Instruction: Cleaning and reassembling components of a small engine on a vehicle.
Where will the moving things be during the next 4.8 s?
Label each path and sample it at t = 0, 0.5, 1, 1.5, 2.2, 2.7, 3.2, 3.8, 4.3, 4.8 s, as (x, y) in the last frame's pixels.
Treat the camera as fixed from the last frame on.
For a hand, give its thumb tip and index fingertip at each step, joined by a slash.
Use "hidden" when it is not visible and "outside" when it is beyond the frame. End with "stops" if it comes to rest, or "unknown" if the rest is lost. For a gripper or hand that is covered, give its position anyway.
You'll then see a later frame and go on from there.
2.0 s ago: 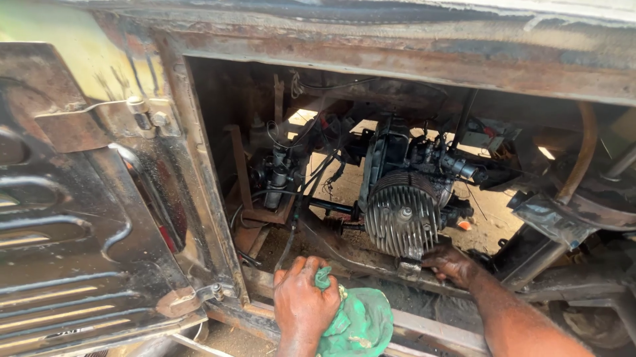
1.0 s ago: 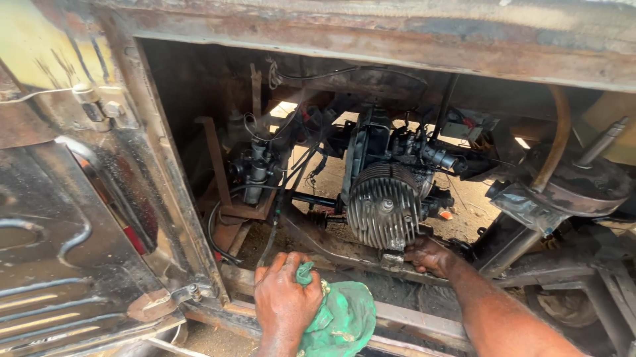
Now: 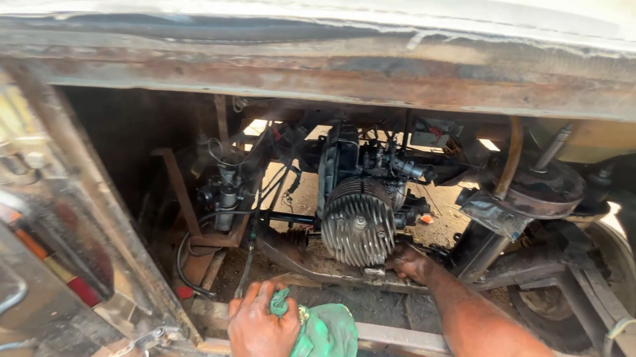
green patterned rag: (323, 329) (322, 323) (315, 318) (317, 315) outside outside outside outside outside outside
left hand: (285, 302)/(281, 287) (287, 301)/(282, 289) (278, 304)/(274, 291) (280, 303)/(276, 293) outside/(394, 356) (300, 339)/(277, 309) (393, 333)/(364, 308) (336, 325)/(327, 310) (318, 315)/(313, 308) (347, 320)/(338, 306)
right hand: (385, 266)/(383, 258) (382, 267)/(379, 258) (379, 263)/(374, 256) (383, 269)/(375, 258) outside outside outside outside outside outside

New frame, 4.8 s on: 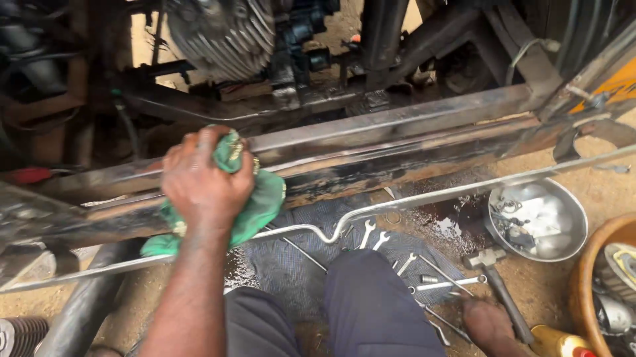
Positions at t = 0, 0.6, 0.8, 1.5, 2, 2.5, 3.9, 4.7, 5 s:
green patterned rag: (248, 203) (249, 204) (252, 202) (249, 155) (221, 107) (221, 112) (226, 115) (228, 109) (232, 104)
steel wrench: (449, 325) (424, 180) (326, 69) hidden hidden (304, 99) (306, 81) stops
left hand: (242, 147)/(224, 135) (243, 139)/(220, 120) (240, 139)/(211, 118) (255, 158)/(242, 136) (218, 36)/(171, 4) (218, 41)/(170, 14) (217, 44)/(170, 21) stops
right hand: (472, 311)/(470, 301) (420, 175)/(419, 179) (352, 85)/(353, 71) (284, 55)/(290, 45) (306, 70)/(309, 66) (313, 97)/(320, 99) (325, 77)/(315, 81) (322, 79)/(322, 76) (293, 58)/(290, 56)

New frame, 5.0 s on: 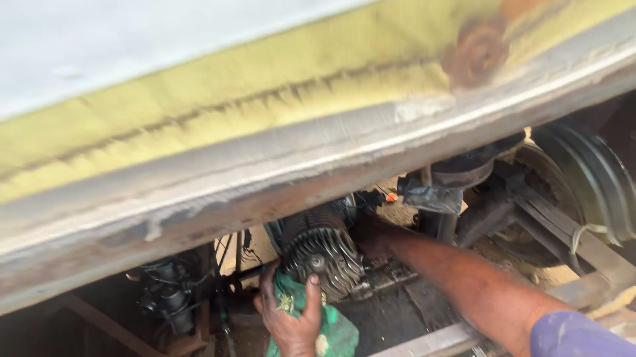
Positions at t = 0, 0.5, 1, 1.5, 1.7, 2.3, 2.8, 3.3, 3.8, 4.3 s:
green patterned rag: (328, 325) (330, 326) (325, 330) (325, 329) (326, 323) (322, 329) (322, 334) (320, 340) stops
right hand: (356, 250)/(352, 246) (392, 270)/(389, 268) (370, 261)/(362, 256) (369, 262)/(360, 256) (369, 257)/(361, 250) (378, 263)/(366, 260) (390, 283)/(392, 281) (384, 265)/(385, 269) (361, 261)/(358, 253) (394, 269)/(392, 267)

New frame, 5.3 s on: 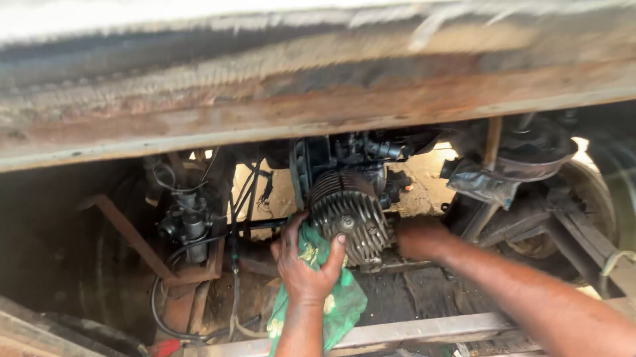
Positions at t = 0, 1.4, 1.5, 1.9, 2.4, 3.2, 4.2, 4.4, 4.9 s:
green patterned rag: (333, 297) (332, 295) (333, 294) (335, 297) (336, 298) (335, 298) (334, 325) (333, 322) (339, 327)
left hand: (343, 240)/(306, 215) (340, 236)/(304, 212) (340, 236)/(304, 212) (340, 238)/(303, 213) (342, 237)/(306, 214) (339, 236)/(303, 213) (352, 317)/(325, 286) (353, 318)/(327, 287) (359, 325)/(336, 294)
right hand: (407, 246)/(407, 241) (384, 237)/(379, 228) (374, 239)/(369, 230) (373, 240)/(369, 229) (402, 263)/(408, 255) (379, 235)/(373, 229) (379, 237)/(379, 233) (373, 233)/(376, 231) (383, 234)/(376, 226)

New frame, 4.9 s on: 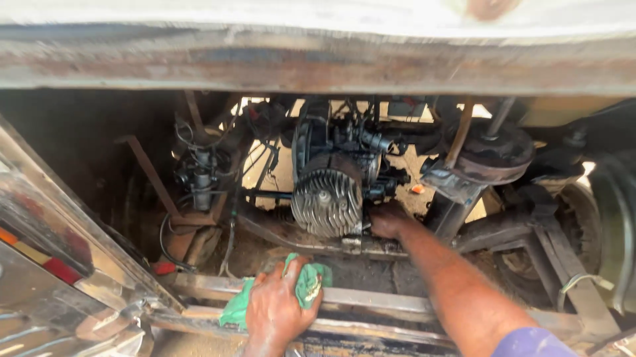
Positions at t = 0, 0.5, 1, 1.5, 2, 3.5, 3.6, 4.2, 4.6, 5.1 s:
right hand: (374, 225)/(371, 216) (375, 246)/(382, 233) (370, 225)/(371, 224) (360, 215)/(363, 210) (372, 223)/(369, 217) (374, 223)/(376, 214) (375, 225)/(376, 215) (378, 233)/(383, 227) (377, 238)/(382, 236) (392, 229)/(398, 227)

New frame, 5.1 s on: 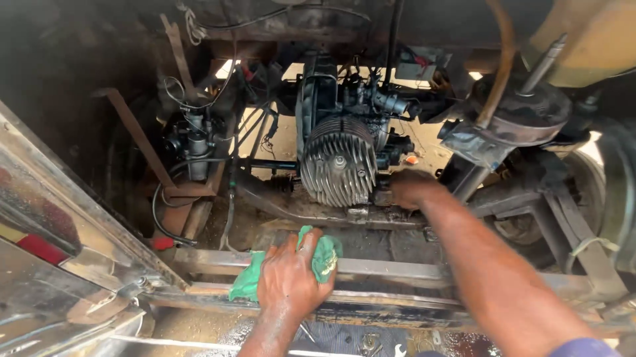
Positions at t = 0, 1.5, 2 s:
right hand: (395, 196)/(401, 194) (368, 195)/(375, 190) (373, 194)/(378, 195)

